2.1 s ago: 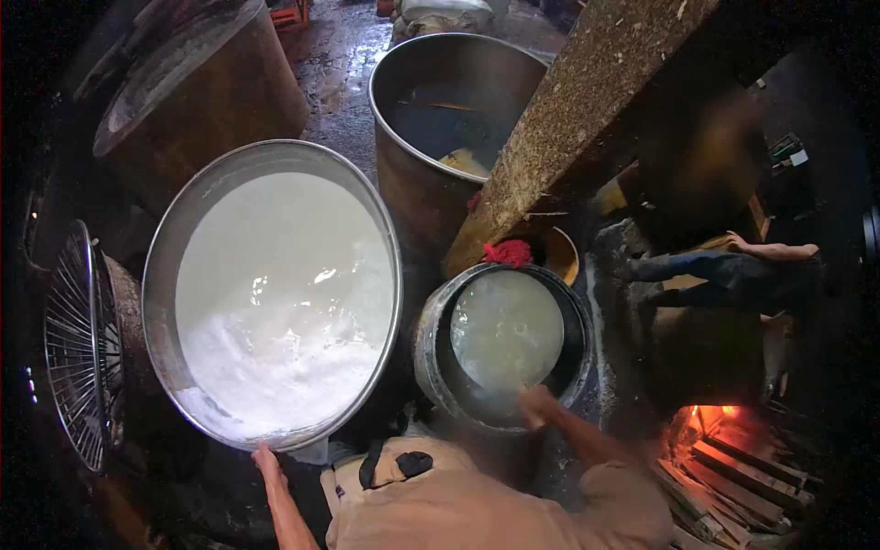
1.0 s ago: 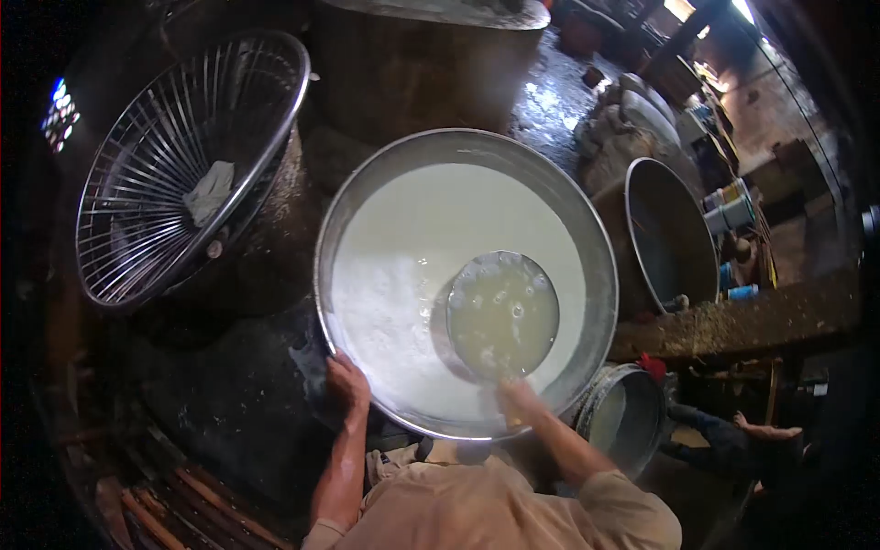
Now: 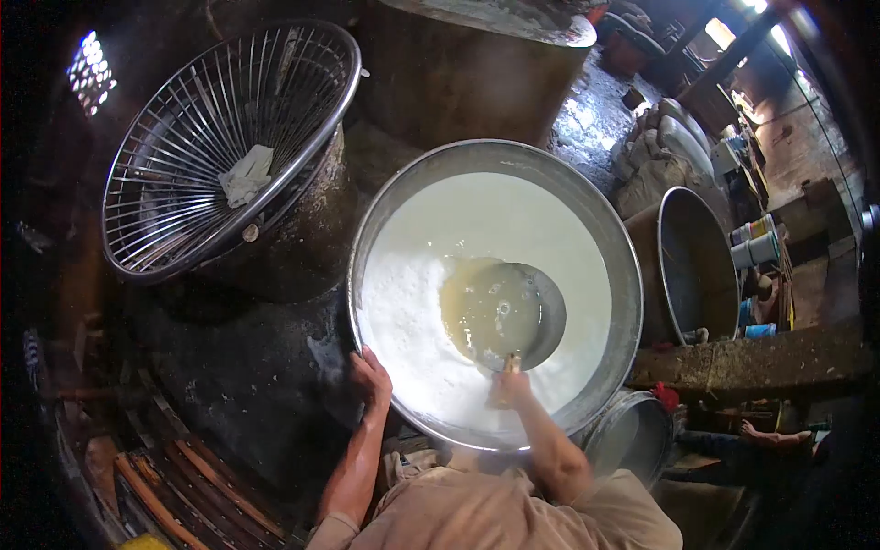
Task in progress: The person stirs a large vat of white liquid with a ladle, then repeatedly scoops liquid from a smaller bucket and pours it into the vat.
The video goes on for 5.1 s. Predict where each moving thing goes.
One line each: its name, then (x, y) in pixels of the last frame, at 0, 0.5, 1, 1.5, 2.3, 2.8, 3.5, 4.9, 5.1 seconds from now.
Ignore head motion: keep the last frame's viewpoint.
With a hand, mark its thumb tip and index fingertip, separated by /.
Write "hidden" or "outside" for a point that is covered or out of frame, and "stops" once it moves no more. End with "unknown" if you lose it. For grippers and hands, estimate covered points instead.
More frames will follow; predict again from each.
large metal ladle with wooden handle: (513, 318) (645, 349) (631, 440) (581, 431) (625, 443) (642, 449) (506, 319) (559, 328) (589, 327)
left hand: (364, 345)/(361, 351) (362, 343)/(356, 349) (411, 399)/(399, 401) (415, 410)/(399, 415) (419, 409)/(395, 412) (352, 336)/(349, 338) (364, 335)/(361, 342) stops
right hand: (496, 373)/(499, 374) (638, 403)/(649, 404) (639, 467)/(638, 471) (552, 446)/(545, 447) (610, 486)/(607, 492) (629, 502)/(630, 503) (488, 383)/(489, 388) (554, 378)/(554, 379) (599, 377)/(601, 375)

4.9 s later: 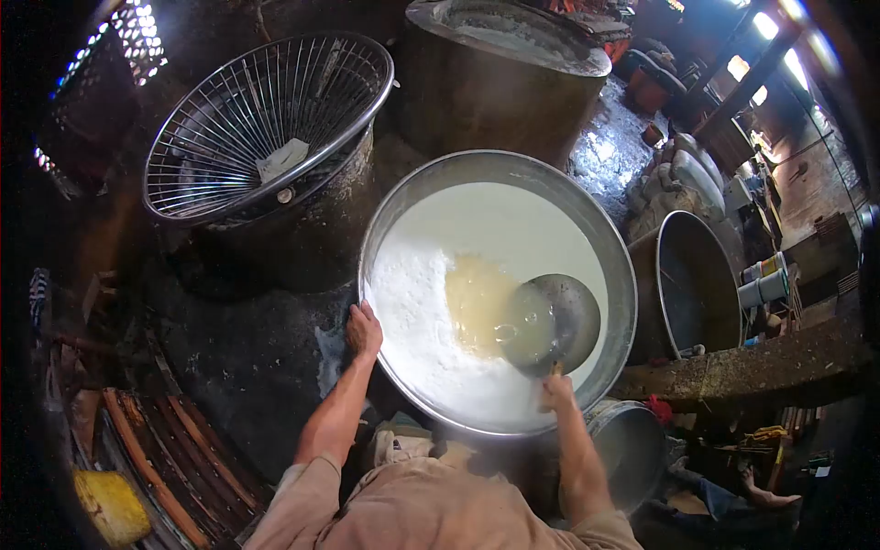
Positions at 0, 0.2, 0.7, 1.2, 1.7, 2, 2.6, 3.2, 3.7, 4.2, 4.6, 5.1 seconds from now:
large metal ladle with wooden handle: (551, 326) (582, 329) (558, 301) (444, 202) (442, 254) (462, 310) (527, 381) (563, 321) (482, 325) (416, 292) (447, 204) (445, 265)
left hand: (366, 298)/(361, 308) (365, 298)/(361, 308) (367, 301)/(363, 309) (306, 320)/(310, 321) (291, 339)/(294, 341) (331, 285)/(338, 289) (365, 260)/(364, 263) (367, 267)/(358, 269) (365, 256)/(362, 263) (371, 232)/(376, 241) stops
right hand: (544, 374)/(544, 375) (589, 379)/(591, 378) (564, 372)/(585, 369) (469, 234)/(485, 218) (463, 277)/(474, 272) (482, 334)/(492, 331) (566, 406)/(575, 397) (581, 356)/(582, 352) (502, 360)/(508, 356) (437, 339)/(445, 341) (472, 241)/(488, 228) (465, 289)/(476, 286)

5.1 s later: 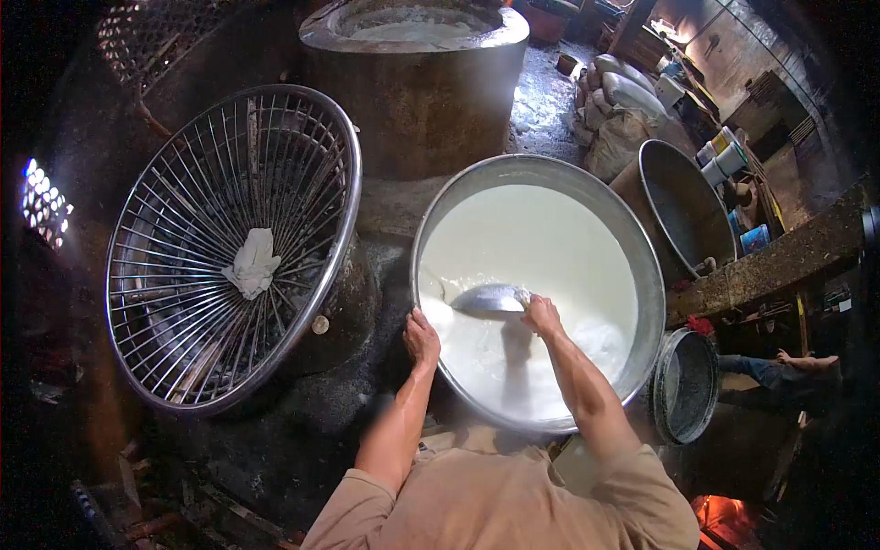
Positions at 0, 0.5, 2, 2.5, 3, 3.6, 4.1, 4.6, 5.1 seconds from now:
large metal ladle with wooden handle: (491, 298) (547, 362) (540, 336) (489, 349) (479, 244) (505, 319) (559, 371) (624, 350) (584, 312)
left hand: (417, 306)/(418, 312) (416, 304)/(415, 313) (421, 326)/(412, 328) stops
right hand: (522, 313)/(528, 305) (571, 370)/(572, 368) (573, 359)/(573, 355) (532, 384)/(534, 373) (530, 268)/(533, 246) (541, 326)/(543, 324) (590, 378)/(593, 375) (671, 359)/(670, 344) (619, 334)/(618, 327)

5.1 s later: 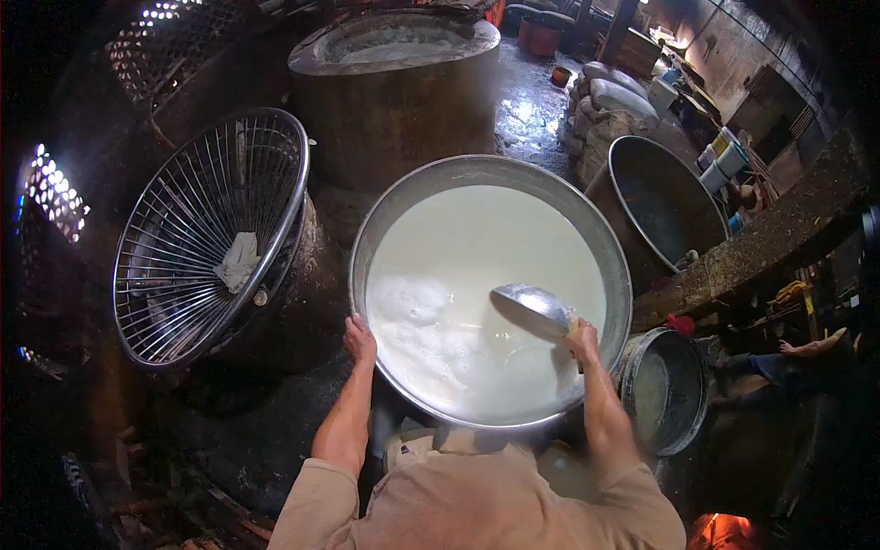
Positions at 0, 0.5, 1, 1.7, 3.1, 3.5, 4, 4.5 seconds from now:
large metal ladle with wooden handle: (535, 307) (469, 336) (410, 324) (427, 267) (576, 316) (543, 299) (473, 332) (417, 334)
right hand: (574, 330)/(575, 323) (503, 366)/(506, 359) (454, 368)/(458, 352) (462, 277)/(465, 271) (623, 346)/(622, 325) (580, 324)/(581, 317) (509, 358)/(512, 351) (460, 372)/(466, 360)

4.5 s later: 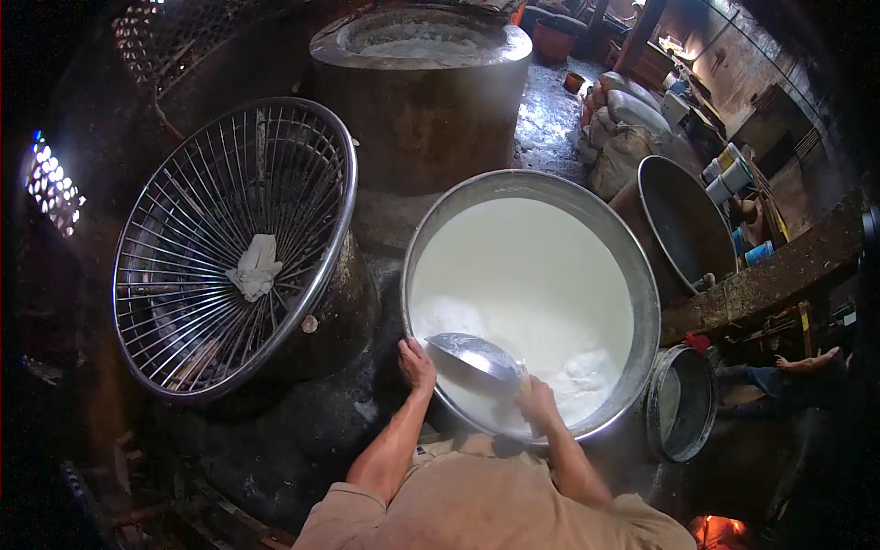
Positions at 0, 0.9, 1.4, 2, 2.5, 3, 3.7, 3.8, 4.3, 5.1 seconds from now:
large metal ladle with wooden handle: (474, 357) (486, 306) (533, 370) (610, 373) (588, 316) (530, 349) (478, 327) (481, 294) (479, 288) (546, 381)
right hand: (521, 395)/(523, 382) (527, 317)/(529, 314) (564, 379)/(566, 377) (658, 388)/(655, 371) (621, 339)/(621, 335) (564, 373)/(564, 370) (533, 370)/(533, 348) (535, 341)/(536, 317) (516, 305)/(519, 298) (583, 396)/(583, 387)

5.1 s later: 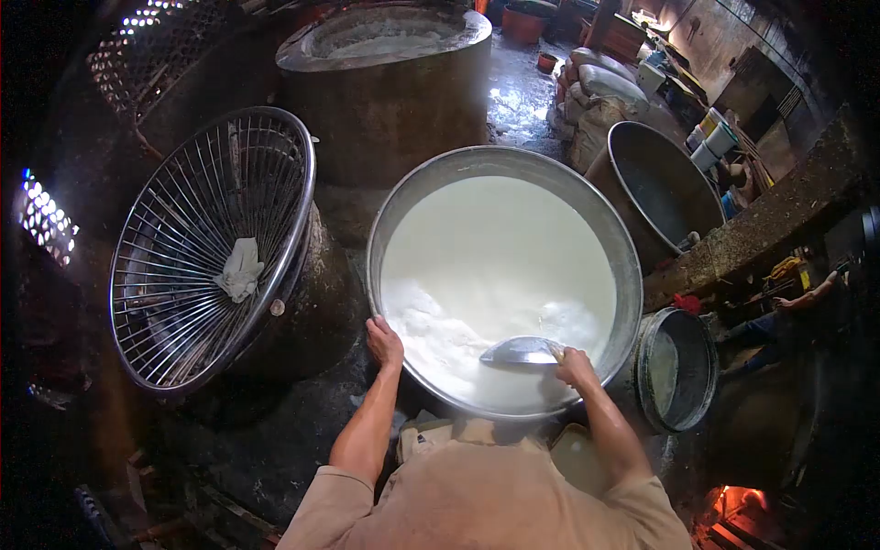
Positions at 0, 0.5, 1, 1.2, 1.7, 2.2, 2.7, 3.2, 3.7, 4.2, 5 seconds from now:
large metal ladle with wooden handle: (523, 352) (592, 323) (560, 286) (533, 302) (466, 325) (433, 298) (436, 254) (474, 321) (531, 361) (591, 316) (508, 316)
right hand: (563, 365)/(563, 356) (644, 340)/(639, 320) (592, 313)/(593, 305) (571, 328)/(570, 323) (506, 355)/(509, 347) (491, 341)/(491, 318) (480, 264)/(480, 259) (508, 329)/(514, 325) (574, 372)/(575, 364) (643, 338)/(640, 317) (546, 342)/(546, 336)

